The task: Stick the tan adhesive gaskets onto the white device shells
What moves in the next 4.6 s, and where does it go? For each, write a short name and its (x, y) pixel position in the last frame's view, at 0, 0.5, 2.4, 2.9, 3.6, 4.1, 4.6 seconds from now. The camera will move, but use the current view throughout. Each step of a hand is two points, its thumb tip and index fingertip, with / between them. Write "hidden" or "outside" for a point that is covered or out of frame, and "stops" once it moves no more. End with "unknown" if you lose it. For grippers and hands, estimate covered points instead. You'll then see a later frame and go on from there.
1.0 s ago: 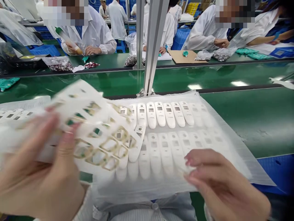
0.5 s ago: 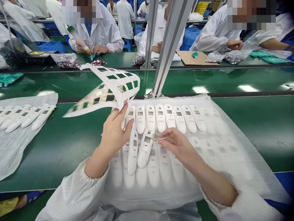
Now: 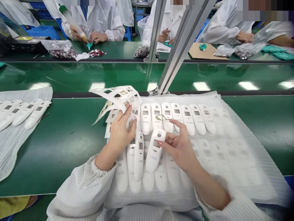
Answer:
white device shell: (155, 150) (162, 165) stops
tan adhesive gasket: (162, 118) (159, 144) hidden hidden (170, 151) (163, 155) (162, 155)
right hand: (158, 140)/(169, 121) (160, 152)/(170, 132) unknown

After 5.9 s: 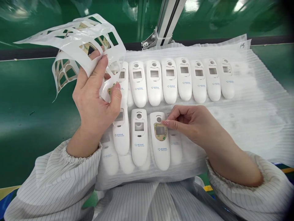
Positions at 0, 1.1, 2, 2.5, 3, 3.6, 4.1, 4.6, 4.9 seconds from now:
white backing sheet of tan gaskets: (85, 50) (60, 28) (170, 182) (166, 205) (141, 170) (137, 160) (136, 163) hidden hidden
white device shell: (160, 141) (210, 50) outside stops
tan adhesive gasket: (160, 131) (215, 47) hidden hidden hidden outside stops
left hand: (120, 86)/(110, 57) (111, 81)/(98, 43) (151, 169)/(141, 134) (149, 184)/(127, 146) unknown
right hand: (161, 121)/(169, 126) (224, 34)/(219, 43) unknown

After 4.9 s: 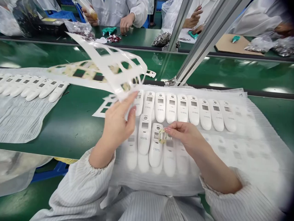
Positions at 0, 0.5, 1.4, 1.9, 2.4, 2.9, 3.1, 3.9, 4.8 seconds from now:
white backing sheet of tan gaskets: (110, 71) (122, 89) (125, 92) (127, 92) (147, 97) stops
tan adhesive gasket: (162, 136) (157, 135) stops
left hand: (132, 107)/(137, 93) (145, 115)/(140, 98) (145, 115)/(142, 98) (147, 118)/(143, 99) (159, 148)/(159, 124) (159, 148)/(160, 126) stops

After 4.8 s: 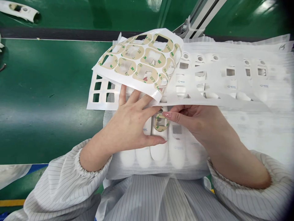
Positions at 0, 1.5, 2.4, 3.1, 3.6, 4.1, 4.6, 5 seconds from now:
white backing sheet of tan gaskets: (140, 64) (140, 65) (141, 64) (140, 63) (141, 55) (138, 49) hidden hidden
white device shell: (159, 133) (159, 133) (159, 133) (159, 133) (163, 136) (176, 141) (261, 94) outside
tan adhesive gasket: (160, 122) (161, 122) (160, 122) (160, 123) (168, 129) (186, 147) (277, 76) outside
left hand: (163, 140)/(163, 110) (163, 138)/(163, 111) (163, 138)/(162, 112) (163, 138)/(162, 111) (169, 150)/(163, 92) (175, 149)/(166, 87) unknown
right hand: (164, 112)/(171, 117) (161, 112)/(168, 118) (163, 112)/(165, 117) (158, 115)/(170, 113) (157, 117)/(172, 108) (167, 147)/(162, 101) (264, 50)/(246, 59) outside

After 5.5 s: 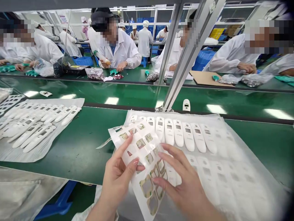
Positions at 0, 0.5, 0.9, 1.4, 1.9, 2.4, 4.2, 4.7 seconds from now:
white backing sheet of tan gaskets: (142, 165) (141, 165) (145, 167) (144, 167) (144, 167) (141, 171) hidden (119, 115)
tan adhesive gasket: hidden hidden hidden hidden hidden hidden (141, 152) (134, 146)
left hand: (138, 155)/(131, 137) (142, 165)/(134, 146) (141, 163)/(135, 146) (140, 163)/(134, 145) (141, 164)/(134, 144) (147, 166)/(136, 144) unknown
right hand: (159, 176)/(160, 156) (166, 179)/(168, 175) (174, 183)/(172, 180) (177, 187)/(177, 180) (173, 181)/(172, 174) (167, 179)/(163, 178) (145, 148)/(147, 147) (134, 139)/(141, 143)

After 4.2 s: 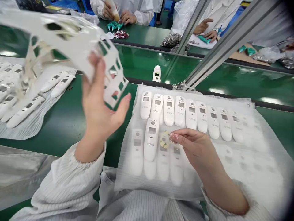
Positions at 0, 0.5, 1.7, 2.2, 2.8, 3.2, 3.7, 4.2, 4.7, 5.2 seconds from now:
white backing sheet of tan gaskets: hidden (131, 89) (135, 93) stops
tan adhesive gasket: (164, 141) (151, 131) stops
right hand: (172, 136)/(173, 135) (153, 122)/(160, 127) (152, 123)/(158, 127) stops

